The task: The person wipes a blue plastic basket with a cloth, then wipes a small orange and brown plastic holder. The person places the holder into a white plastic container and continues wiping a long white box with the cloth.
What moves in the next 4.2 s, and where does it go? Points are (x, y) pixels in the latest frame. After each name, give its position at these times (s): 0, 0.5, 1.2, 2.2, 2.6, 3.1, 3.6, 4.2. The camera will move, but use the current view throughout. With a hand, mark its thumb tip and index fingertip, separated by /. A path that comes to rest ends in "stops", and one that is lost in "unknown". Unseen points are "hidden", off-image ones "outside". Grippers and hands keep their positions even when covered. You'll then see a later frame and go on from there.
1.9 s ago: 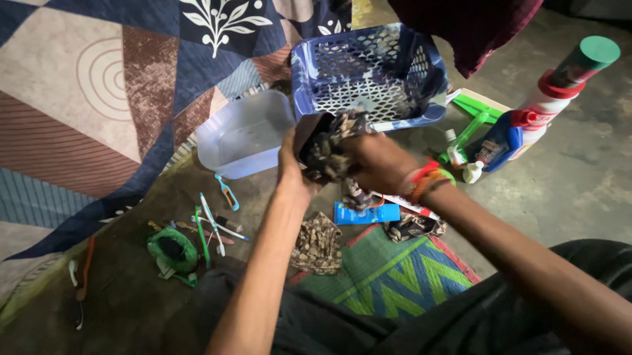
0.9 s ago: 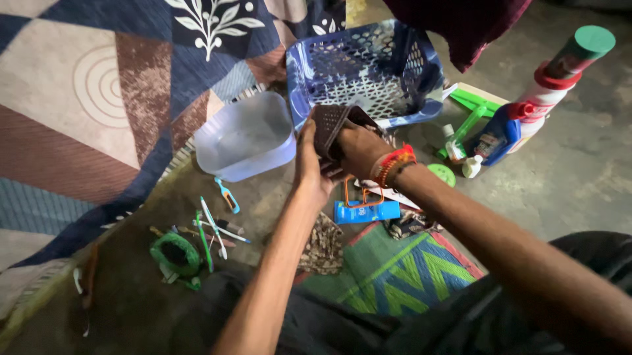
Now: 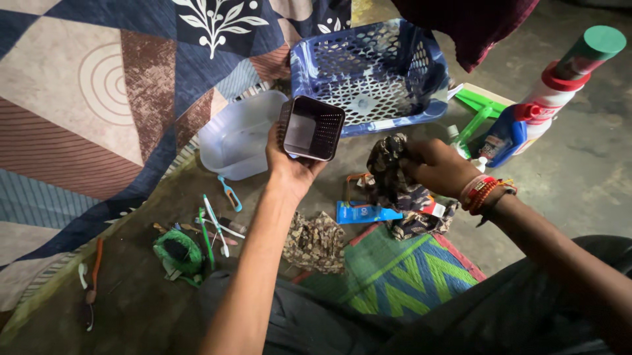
brown plastic holder with orange base: (311, 128) (314, 133) (342, 129) (331, 139) (336, 129) (329, 141) (333, 131) (274, 124)
dark camouflage-patterned cloth: (390, 170) (370, 153) (356, 185) (344, 192) (338, 181) (329, 191) (342, 188) (352, 181)
left hand: (275, 122)/(305, 122) (278, 123)/(310, 120) (308, 110)/(331, 109) (301, 115)/(321, 116) (301, 116)/(327, 121) (306, 121)/(310, 118) (302, 109)/(310, 107) (249, 103)/(257, 109)
right hand: (405, 165)/(404, 160) (383, 149)/(379, 140) (359, 124)/(352, 111) (335, 162)/(326, 145) (338, 151)/(328, 128) (343, 167)/(325, 152) (326, 150)/(311, 131) (373, 153)/(366, 134)

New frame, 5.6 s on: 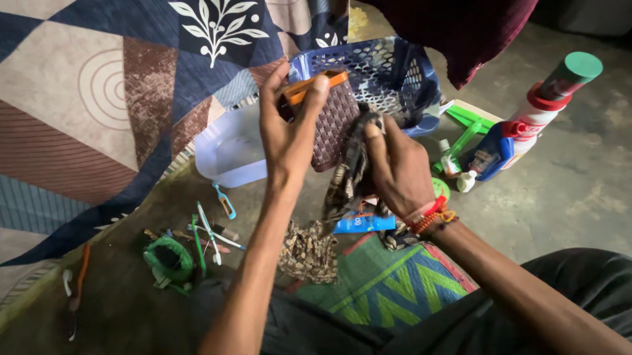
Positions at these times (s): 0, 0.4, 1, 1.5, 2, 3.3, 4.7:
brown plastic holder with orange base: (327, 118) (347, 115) (319, 120) (325, 113) (345, 121) (336, 128) (327, 121)
dark camouflage-patterned cloth: (351, 173) (385, 128) (368, 166) (375, 156) (383, 123) (363, 168) (363, 171)
left hand: (323, 84)/(298, 65) (312, 88)/(314, 101) (298, 100)/(303, 97) (290, 99)/(319, 97) (333, 105)/(335, 98) (353, 152)/(325, 84) (336, 150)/(319, 86)
right hand: (380, 126)/(380, 127) (401, 86)/(379, 100) (381, 119)/(382, 86) (382, 106)/(370, 101) (388, 80)/(378, 73) (355, 108)/(351, 90) (368, 128)/(362, 122)

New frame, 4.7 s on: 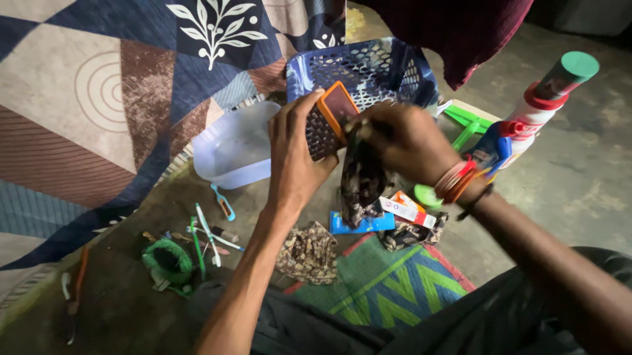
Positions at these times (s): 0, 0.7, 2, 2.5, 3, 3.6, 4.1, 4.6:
brown plastic holder with orange base: (327, 122) (323, 133) (329, 121) (317, 117) (355, 125) (320, 114) (323, 114) (311, 101)
dark camouflage-patterned cloth: (363, 173) (358, 161) (343, 160) (361, 155) (380, 180) (377, 110) (377, 147) (345, 157)
left hand: (337, 152)/(318, 88) (334, 158)/(310, 103) (331, 143)/(321, 89) (333, 142)/(291, 90) (358, 136)/(328, 90) (308, 112)/(319, 111) (318, 111)/(297, 106) (312, 96)/(278, 109)
right hand: (368, 129)/(362, 124) (382, 115)/(364, 99) (349, 121)/(342, 95) (394, 98)/(388, 83) (393, 107)/(369, 102) (391, 113)/(381, 81) (407, 101)/(401, 90) (364, 150)/(350, 118)

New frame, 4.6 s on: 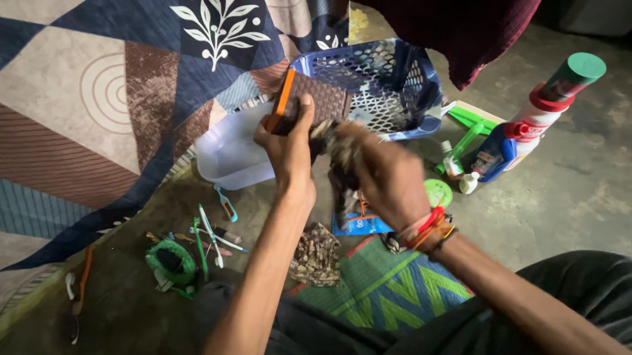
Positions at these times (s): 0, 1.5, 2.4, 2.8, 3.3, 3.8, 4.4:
brown plastic holder with orange base: (310, 106) (295, 154) (308, 169) (287, 172) (286, 174) (309, 157) (314, 157)
dark camouflage-patterned cloth: (341, 163) (430, 115) (411, 171) stops
orange plastic divider frame: (361, 206) (361, 206) (353, 201) (341, 159) (353, 150) (328, 154) (334, 153)
left hand: (310, 101)/(278, 114) (268, 150)/(285, 152) (303, 173)/(289, 171) (297, 180)/(266, 174) (265, 180)/(286, 179) (279, 166)/(310, 161) (289, 162)/(318, 159)
right hand: (361, 156)/(348, 124) (470, 75)/(453, 87) (367, 201)/(377, 197) (357, 174)/(367, 170) (348, 178)/(359, 157) (334, 191)/(329, 144) (341, 189)/(333, 144)

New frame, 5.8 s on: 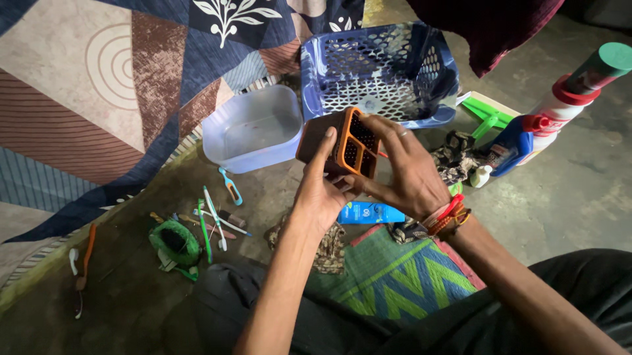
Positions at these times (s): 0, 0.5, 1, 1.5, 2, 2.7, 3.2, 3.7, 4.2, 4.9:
brown plastic holder with orange base: (334, 143) (338, 140) (339, 140) (338, 137) (335, 135) (341, 139) (335, 144) (321, 147) (313, 163) (311, 171)
orange plastic divider frame: (358, 144) (365, 139) (366, 141) (374, 139) (363, 138) (340, 129) (335, 134) (320, 137) (310, 158) (309, 164)
left hand: (328, 135)/(346, 145) (328, 133)/(350, 142) (335, 133)/(348, 139) (346, 133)/(349, 132) (339, 127)/(328, 133) (309, 125)/(336, 139) (316, 132)/(331, 141) (303, 142)/(311, 145) (306, 171)/(294, 160) (296, 171)/(291, 178)
right hand: (350, 183)/(367, 114) (355, 185)/(375, 101) (354, 188)/(373, 109) (354, 184)/(381, 105) (341, 182)/(378, 94) (371, 142)/(356, 145) (362, 138)/(349, 149) (351, 138)/(338, 153) (341, 179)/(333, 158) (322, 178)/(322, 176)

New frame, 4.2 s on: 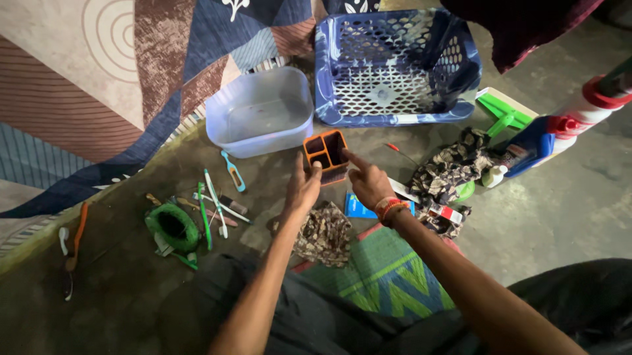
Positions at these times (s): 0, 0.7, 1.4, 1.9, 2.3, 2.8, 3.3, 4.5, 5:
brown plastic holder with orange base: (327, 157) (325, 165) (277, 99) (284, 97) (285, 98) (296, 100) stops
dark camouflage-patterned cloth: (454, 170) (454, 170) (454, 170) (454, 170) (454, 170) (454, 170) (454, 170) (468, 152) (448, 174)
orange plastic divider frame: (325, 151) (324, 158) (274, 91) (283, 89) (283, 90) (294, 90) stops
long white and red toothpaste box: (420, 198) (420, 198) (420, 198) (420, 198) (420, 198) (420, 198) hidden (437, 199) (443, 224)
left hand: (319, 164)/(306, 152) (310, 164)/(304, 170) (260, 105)/(257, 107) (277, 117)/(266, 94) (281, 128)/(266, 98) (316, 91)/(332, 97) (396, 123)/(392, 119) (391, 195)/(396, 185) (424, 237)/(409, 215)
right hand: (356, 175)/(348, 153) (337, 173)/(337, 171) (299, 110)/(289, 98) (297, 117)/(290, 97) (296, 125)/(294, 93) (325, 111)/(327, 93) (390, 147)/(393, 120) (511, 133)/(516, 108) (474, 153)/(481, 136)

